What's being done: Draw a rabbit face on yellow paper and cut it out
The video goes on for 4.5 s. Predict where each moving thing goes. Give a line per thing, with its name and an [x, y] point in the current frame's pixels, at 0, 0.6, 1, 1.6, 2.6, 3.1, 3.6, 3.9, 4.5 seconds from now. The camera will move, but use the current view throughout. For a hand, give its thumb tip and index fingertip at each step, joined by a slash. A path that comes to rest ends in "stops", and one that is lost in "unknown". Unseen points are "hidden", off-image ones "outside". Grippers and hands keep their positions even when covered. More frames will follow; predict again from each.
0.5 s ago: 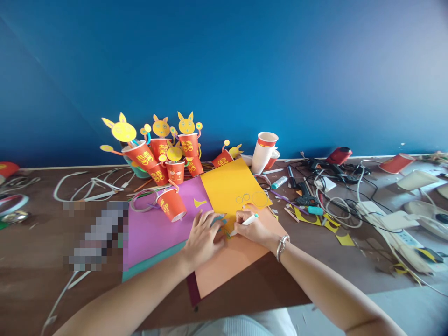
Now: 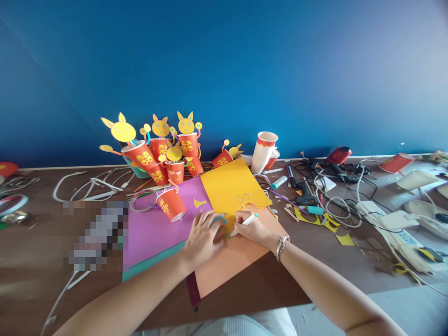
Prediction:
white marker with teal tip: [244, 224] [244, 223] [245, 223] [254, 207] [263, 187] [279, 168] [235, 164] [236, 166] [246, 210]
yellow paper sheet: [232, 189] [232, 189] [232, 189] [232, 189] [231, 190] [237, 179] [215, 190] [212, 192] [209, 195]
left hand: [221, 235]/[225, 226] [221, 235]/[225, 226] [221, 235]/[225, 227] [219, 231]/[224, 225] [219, 236]/[230, 232] [221, 227]/[232, 220] [226, 228]/[232, 216] [235, 221]/[236, 207] [229, 220]/[229, 208]
right hand: [237, 226]/[243, 227] [237, 226]/[243, 228] [236, 226]/[243, 228] [250, 200]/[250, 206] [264, 190]/[258, 180] [265, 172]/[267, 162] [235, 169]/[226, 160] [233, 170]/[228, 161] [251, 214]/[242, 204]

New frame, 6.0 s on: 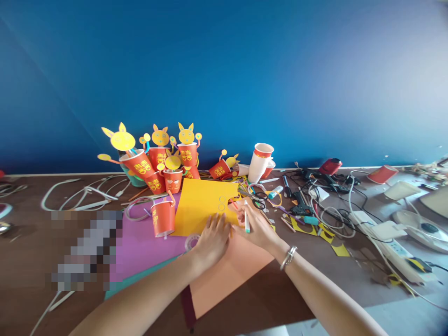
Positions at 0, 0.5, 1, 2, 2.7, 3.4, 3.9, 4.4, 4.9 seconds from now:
white marker with teal tip: [246, 219] [250, 217] [250, 212] [255, 212] [249, 212] stops
right hand: [236, 225]/[237, 215] [247, 219]/[244, 212] [240, 207]/[242, 214] [243, 204]/[244, 209] [239, 211]/[244, 214] [237, 211]/[242, 214] [236, 209]/[242, 213] stops

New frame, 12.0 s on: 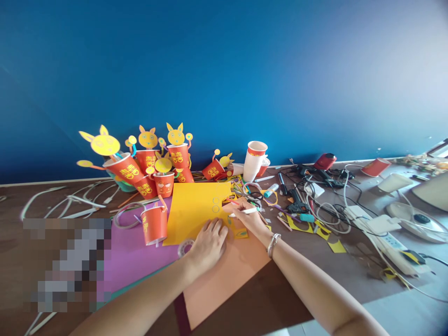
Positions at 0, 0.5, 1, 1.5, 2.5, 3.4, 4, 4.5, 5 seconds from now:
right hand: [234, 209]/[239, 213] [234, 208]/[239, 214] [234, 209]/[239, 214] [234, 210]/[238, 213] [234, 213]/[239, 214] [234, 212]/[239, 214] [235, 214]/[239, 214] [235, 216]/[239, 216] [239, 201]/[242, 209]

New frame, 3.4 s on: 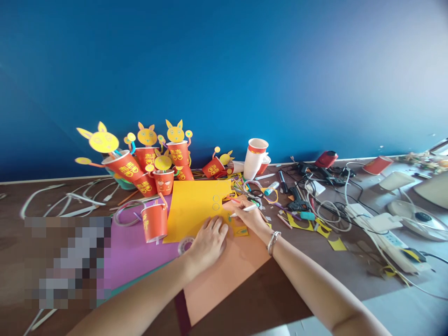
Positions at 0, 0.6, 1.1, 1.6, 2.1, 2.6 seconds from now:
white marker with teal tip: [244, 210] [244, 211] [243, 212] [250, 206] [251, 204] [268, 199]
left hand: [221, 236]/[226, 231] [222, 236]/[227, 230] [222, 236]/[227, 230] [221, 235]/[227, 230] [212, 222]/[214, 216] [211, 195]/[210, 182]
right hand: [234, 210]/[240, 212] [235, 212]/[239, 212] [235, 214]/[239, 214] [239, 199]/[242, 207] [249, 196]/[244, 198] [263, 191]/[259, 190]

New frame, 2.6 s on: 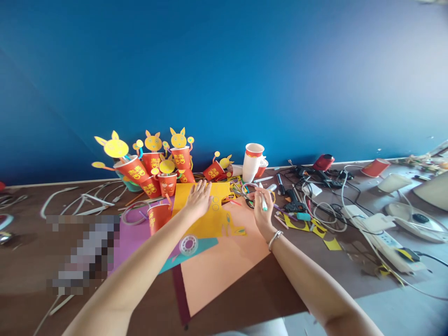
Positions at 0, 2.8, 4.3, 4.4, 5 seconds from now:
white marker with teal tip: [263, 200] hidden [243, 203] stops
yellow paper sheet: [204, 212] [230, 217] [213, 248] [213, 252] [211, 252]
left hand: [211, 197]/[210, 185] [210, 200]/[210, 199] [225, 222]/[222, 221] [225, 223]/[221, 222] [217, 223]/[216, 222]

